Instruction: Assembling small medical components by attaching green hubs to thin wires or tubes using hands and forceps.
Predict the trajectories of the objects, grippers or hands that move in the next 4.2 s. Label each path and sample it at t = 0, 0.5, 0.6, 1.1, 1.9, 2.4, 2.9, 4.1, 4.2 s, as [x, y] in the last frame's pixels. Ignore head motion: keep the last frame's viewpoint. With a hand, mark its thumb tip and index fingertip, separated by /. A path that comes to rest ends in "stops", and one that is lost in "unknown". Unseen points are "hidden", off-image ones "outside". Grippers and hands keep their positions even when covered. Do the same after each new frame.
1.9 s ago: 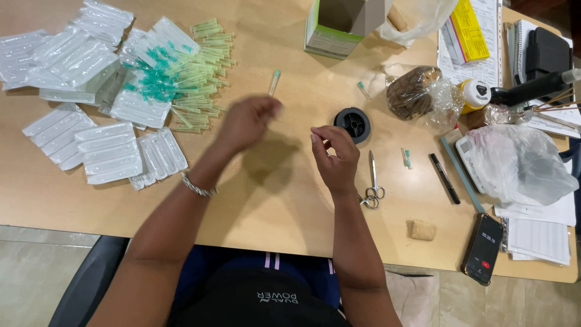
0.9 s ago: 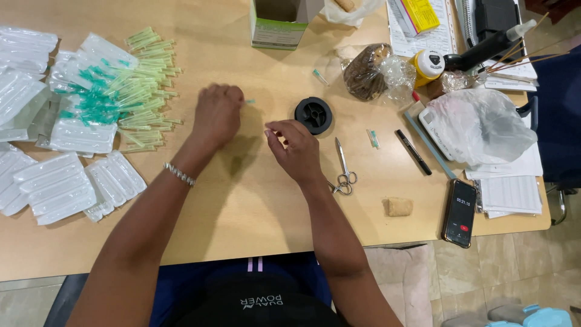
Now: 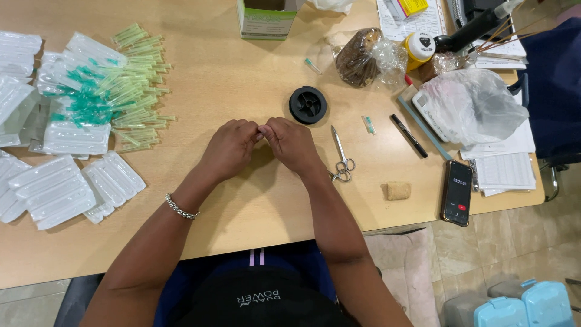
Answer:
black spool of green line: [308, 104] [308, 104] [308, 104] [308, 104] [301, 102] [268, 111] [270, 114] [289, 107] [288, 108]
needle with green hub: [275, 102] [299, 108] [291, 115] [249, 153] [251, 148] stops
clear needle cap: hidden [221, 107] [225, 112] [238, 133] hidden hidden hidden hidden hidden
left hand: [257, 136]/[253, 141] [219, 108]/[219, 115] [223, 112]/[222, 114] [237, 134]/[235, 128] [241, 125]/[239, 123] [257, 129]/[257, 128] [251, 124]/[255, 127] [250, 127]/[248, 125] [256, 132]/[253, 128]
right hand: [262, 126]/[270, 137] [309, 102]/[307, 109] [284, 113]/[288, 115] [253, 151]/[252, 147] [287, 115]/[316, 88] [257, 136]/[289, 98] [283, 113]/[286, 96] [296, 105]/[295, 96] [295, 106]/[293, 97]

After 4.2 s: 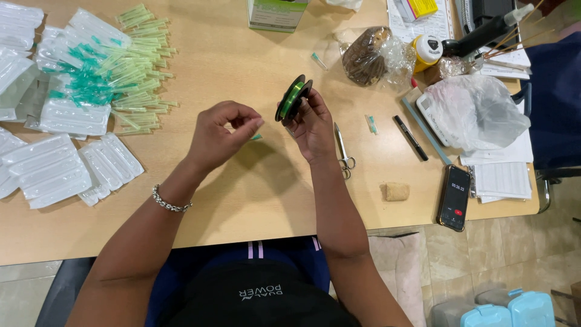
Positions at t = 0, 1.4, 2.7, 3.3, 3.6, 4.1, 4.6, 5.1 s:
black spool of green line: [294, 100] [297, 116] [296, 121] [293, 124] [296, 125] [303, 115] [312, 100] [305, 98]
left hand: [262, 121]/[258, 117] [261, 121]/[259, 121] [274, 137]/[281, 131] [265, 128]/[268, 130] [261, 122]/[261, 127] [247, 109]/[244, 111] [237, 102]/[237, 104] [267, 124]/[252, 100]
right hand: [302, 98]/[300, 89] [288, 116]/[304, 105] [285, 123]/[301, 109] [286, 124]/[300, 111] [288, 126]/[300, 111] [288, 121]/[297, 110] [295, 107]/[302, 104] [288, 106]/[295, 104]

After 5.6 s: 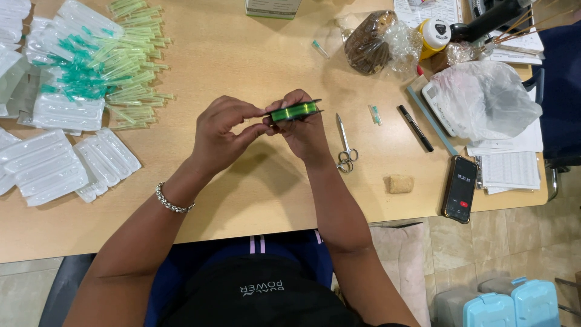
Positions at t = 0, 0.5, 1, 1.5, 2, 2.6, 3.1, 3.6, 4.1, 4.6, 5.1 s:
black spool of green line: [293, 112] [305, 133] [303, 135] [306, 130] [305, 128] [314, 91] [339, 75] [356, 77] [346, 78] [346, 76] [333, 83]
left hand: [270, 124]/[264, 111] [274, 133]/[275, 136] [272, 132]/[271, 138] [270, 125]/[270, 128] [272, 129]/[275, 117] [246, 106]/[249, 120] [77, 45]/[62, 40] unknown
right hand: [276, 119]/[284, 106] [303, 140]/[298, 121] [309, 140]/[296, 125] [311, 141]/[297, 123] [308, 139]/[298, 119] [304, 101]/[306, 99] [331, 82]/[324, 79] [343, 78]/[346, 81] [322, 81]/[334, 86] [322, 85]/[331, 79] [318, 87]/[340, 83]

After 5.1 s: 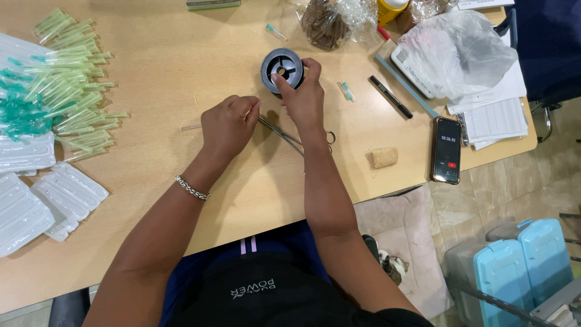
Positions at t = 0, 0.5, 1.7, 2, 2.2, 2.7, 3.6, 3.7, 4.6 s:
small steel scissors: hidden hidden [318, 115] [318, 114] [327, 106] [281, 118] [323, 122] stops
thin green fishing line: hidden hidden [261, 98] [261, 99] [261, 98] [262, 99] [268, 94] [257, 96] [225, 111]
left hand: [256, 101]/[256, 105] [260, 106]/[255, 105] [261, 107]/[256, 107] [259, 108]/[256, 107] [260, 108]/[255, 107] [260, 106]/[255, 106] [260, 93]/[266, 97] [257, 99]/[261, 103] [225, 112]/[220, 116]
right hand: [276, 75]/[300, 66] [294, 78]/[314, 69] [336, 130]/[331, 121] [333, 131]/[331, 121] [317, 126]/[324, 118] [275, 115]/[281, 132] [274, 108]/[275, 91] [258, 102]/[259, 92] [232, 111]/[231, 113]

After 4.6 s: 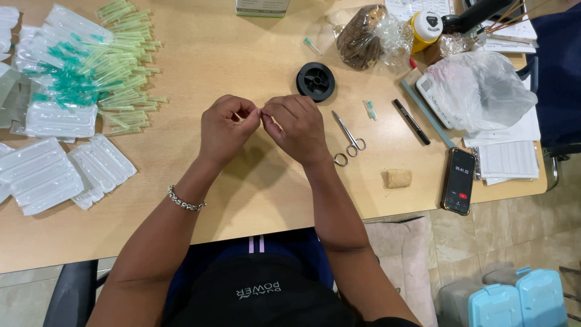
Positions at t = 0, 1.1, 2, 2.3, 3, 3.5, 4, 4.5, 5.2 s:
needle with green hub: hidden hidden [226, 90] [229, 93] [233, 96] [235, 95] [234, 95] [235, 96] [239, 98]
thin green fishing line: [261, 111] [282, 96] [261, 115] [256, 115] [256, 115] [256, 115] [256, 115] [255, 115] hidden
left hand: [260, 112]/[255, 114] [257, 138]/[249, 139] [226, 89]/[219, 81] [228, 92]/[223, 80] [233, 95]/[228, 83] [234, 95]/[229, 83] [234, 95]/[228, 82] [234, 95]/[230, 83] [237, 98]/[233, 87]
right hand: [267, 111]/[266, 113] [285, 99]/[286, 99] [265, 115]/[265, 115] [263, 118]/[262, 118] [266, 117]/[262, 120] [267, 116]/[263, 120] [267, 116]/[263, 119] [266, 116]/[262, 119] [250, 121]/[259, 99]

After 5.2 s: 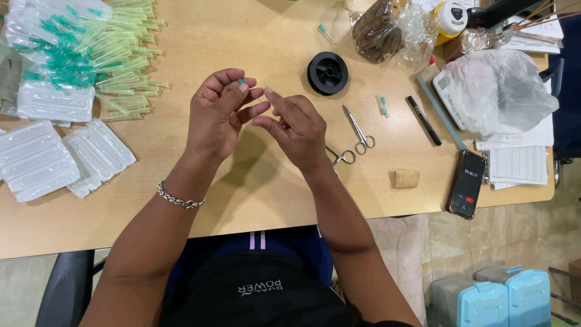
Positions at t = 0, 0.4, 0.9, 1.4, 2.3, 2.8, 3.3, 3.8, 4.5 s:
needle with green hub: [247, 87] [225, 74] [242, 87] [226, 75] [275, 118] [276, 123] stops
thin green fishing line: hidden hidden hidden hidden hidden hidden [284, 107] [328, 78] [284, 106]
left hand: [245, 88]/[241, 75] [224, 72]/[218, 64] [243, 84]/[232, 67] [226, 74]/[214, 58] [274, 120]/[267, 92] [277, 120]/[278, 108] stops
right hand: [258, 114]/[268, 91] [269, 113]/[277, 90] [264, 112]/[277, 94] [266, 111]/[278, 91] [310, 85]/[304, 88] [356, 69]/[348, 70] [287, 96]/[288, 95] [361, 72]/[359, 75] [288, 94]/[289, 94]

